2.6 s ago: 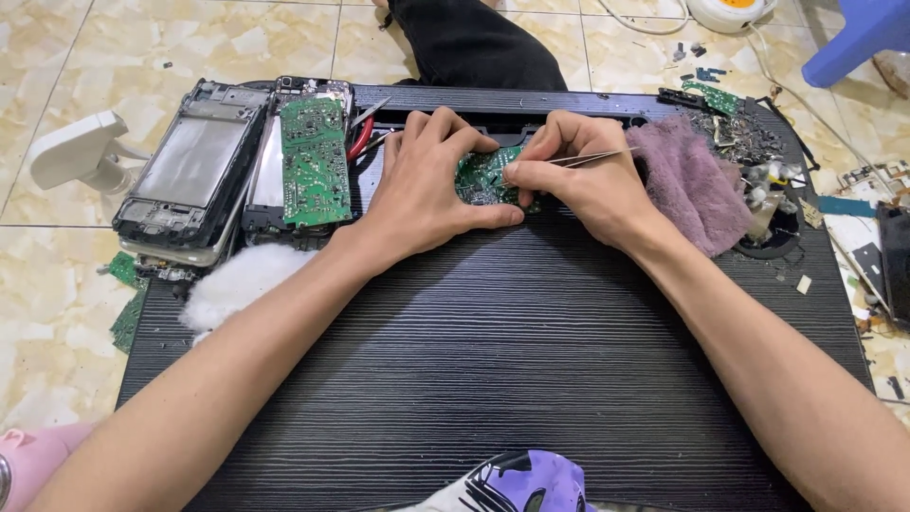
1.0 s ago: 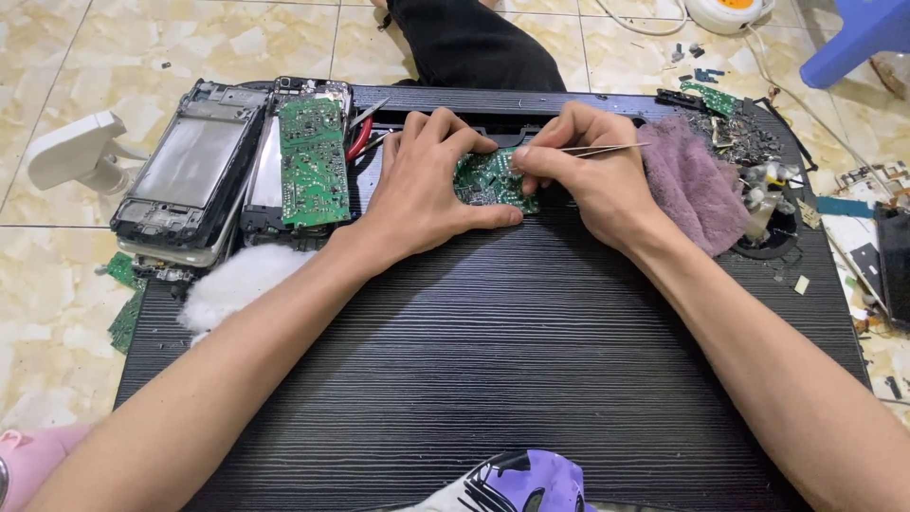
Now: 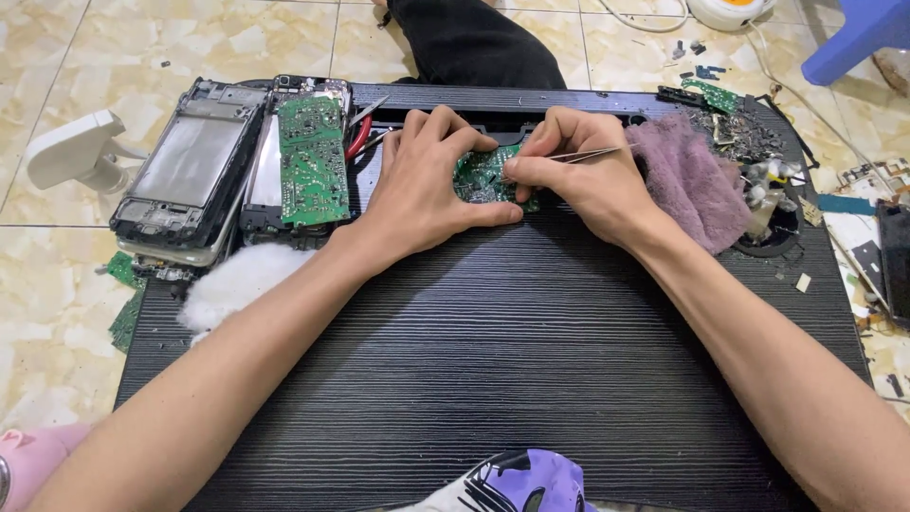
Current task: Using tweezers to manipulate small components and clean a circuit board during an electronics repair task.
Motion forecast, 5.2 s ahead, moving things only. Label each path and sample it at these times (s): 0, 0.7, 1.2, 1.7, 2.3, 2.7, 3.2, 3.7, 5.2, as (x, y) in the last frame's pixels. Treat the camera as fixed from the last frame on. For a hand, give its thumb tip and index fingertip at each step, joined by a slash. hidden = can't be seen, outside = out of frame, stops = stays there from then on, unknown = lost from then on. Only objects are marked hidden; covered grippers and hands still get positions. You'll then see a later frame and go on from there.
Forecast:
right hand: (512, 167)/(530, 163) (511, 167)/(531, 162) (509, 163)/(530, 160) (532, 165)/(545, 143) (525, 187)/(540, 185) stops

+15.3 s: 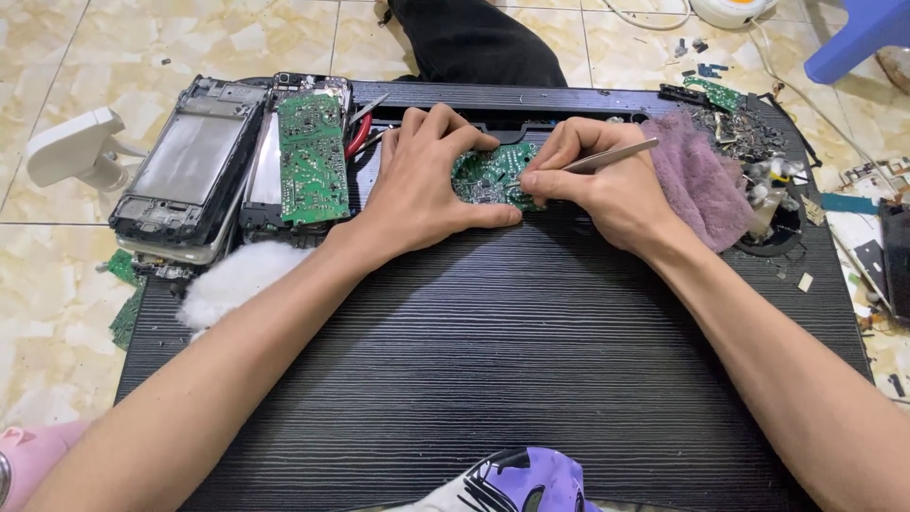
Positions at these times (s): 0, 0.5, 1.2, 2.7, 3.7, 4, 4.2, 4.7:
right hand: (527, 185)/(551, 186) (527, 188)/(550, 188) (525, 189)/(548, 189) (525, 164)/(528, 169) (527, 176)/(537, 170) (524, 180)/(535, 173) (531, 175)/(543, 170) (532, 172)/(544, 168)

